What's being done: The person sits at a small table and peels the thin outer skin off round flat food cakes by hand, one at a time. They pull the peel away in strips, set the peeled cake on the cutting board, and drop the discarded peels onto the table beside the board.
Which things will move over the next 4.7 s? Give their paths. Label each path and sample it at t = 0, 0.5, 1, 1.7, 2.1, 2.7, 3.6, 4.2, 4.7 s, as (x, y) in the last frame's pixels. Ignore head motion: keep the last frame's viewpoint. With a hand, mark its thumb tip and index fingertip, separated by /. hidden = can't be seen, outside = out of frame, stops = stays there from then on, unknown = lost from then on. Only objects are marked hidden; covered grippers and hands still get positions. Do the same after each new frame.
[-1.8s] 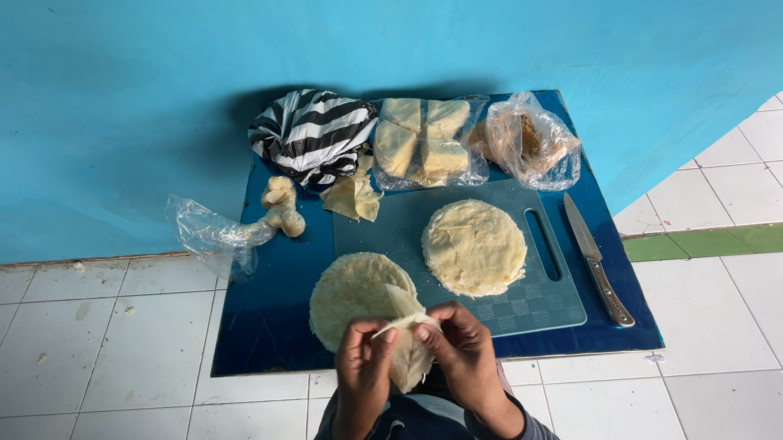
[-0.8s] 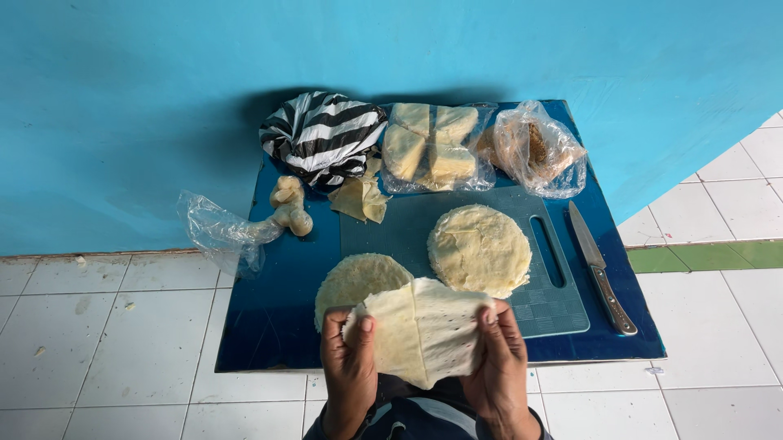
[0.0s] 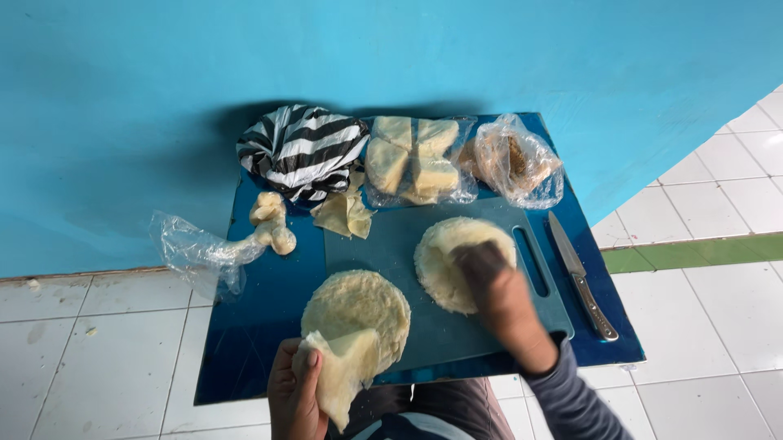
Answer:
stack of round pastry wrappers: (357, 317) (357, 317) (357, 317) (357, 317) (357, 317) (328, 321) (331, 314) (351, 318) (359, 322)
thin round pastry wrapper: (341, 369) (350, 362) (452, 304) (458, 264) stops
thin round pastry wrapper: hidden hidden hidden hidden hidden hidden hidden (368, 321) (388, 310)
left hand: (312, 351)/(314, 346) (334, 345)/(336, 338) (453, 275)/(448, 268) (453, 223)/(439, 216) (305, 284)/(293, 273) (320, 343)/(318, 324) (355, 345)/(307, 305) (353, 341)/(336, 311) (343, 328)/(345, 308)
right hand: (460, 268)/(456, 260) (436, 283)/(434, 264) (465, 313)/(457, 279) (483, 231)/(488, 225) (454, 311)/(457, 289) (364, 382)/(357, 358) (367, 325)/(368, 319) (377, 329)/(375, 318) (390, 296)/(385, 296)

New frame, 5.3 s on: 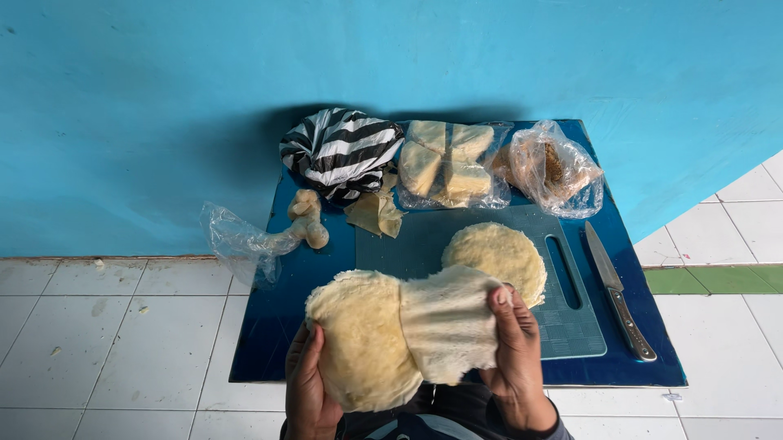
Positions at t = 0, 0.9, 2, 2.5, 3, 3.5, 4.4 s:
stack of round pastry wrappers: (361, 341) (383, 341) (403, 337) (394, 345) (397, 349) (393, 336) (377, 369)
thin round pastry wrapper: (449, 324) (501, 267) (494, 270) stops
thin round pastry wrapper: hidden hidden hidden (403, 347) (407, 346) (403, 332) (447, 348)
left hand: (314, 324)/(331, 305) (341, 344)/(345, 320) (400, 379)/(387, 347) (378, 359)/(360, 349) (378, 365)/(367, 343) (381, 359)/(365, 345) (326, 358)/(327, 345)
right hand: (500, 294)/(488, 290) (477, 293)/(477, 272) (420, 364)/(425, 363) (414, 359)/(415, 343) (415, 342)/(415, 334) (394, 352)/(400, 330) (495, 316)/(481, 318)

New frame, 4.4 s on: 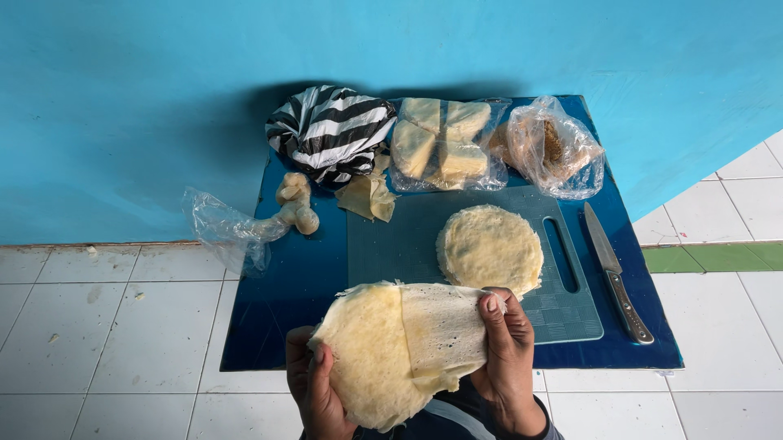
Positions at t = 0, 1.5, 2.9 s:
stack of round pastry wrappers: (372, 354) (342, 338) (337, 321)
thin round pastry wrapper: (443, 332) (453, 338) (445, 358)
left hand: (320, 344)/(321, 331) (287, 368)/(246, 364) (281, 360)/(245, 356)
right hand: (492, 300)/(478, 302) (517, 325)/(500, 321) (464, 315)/(459, 317)

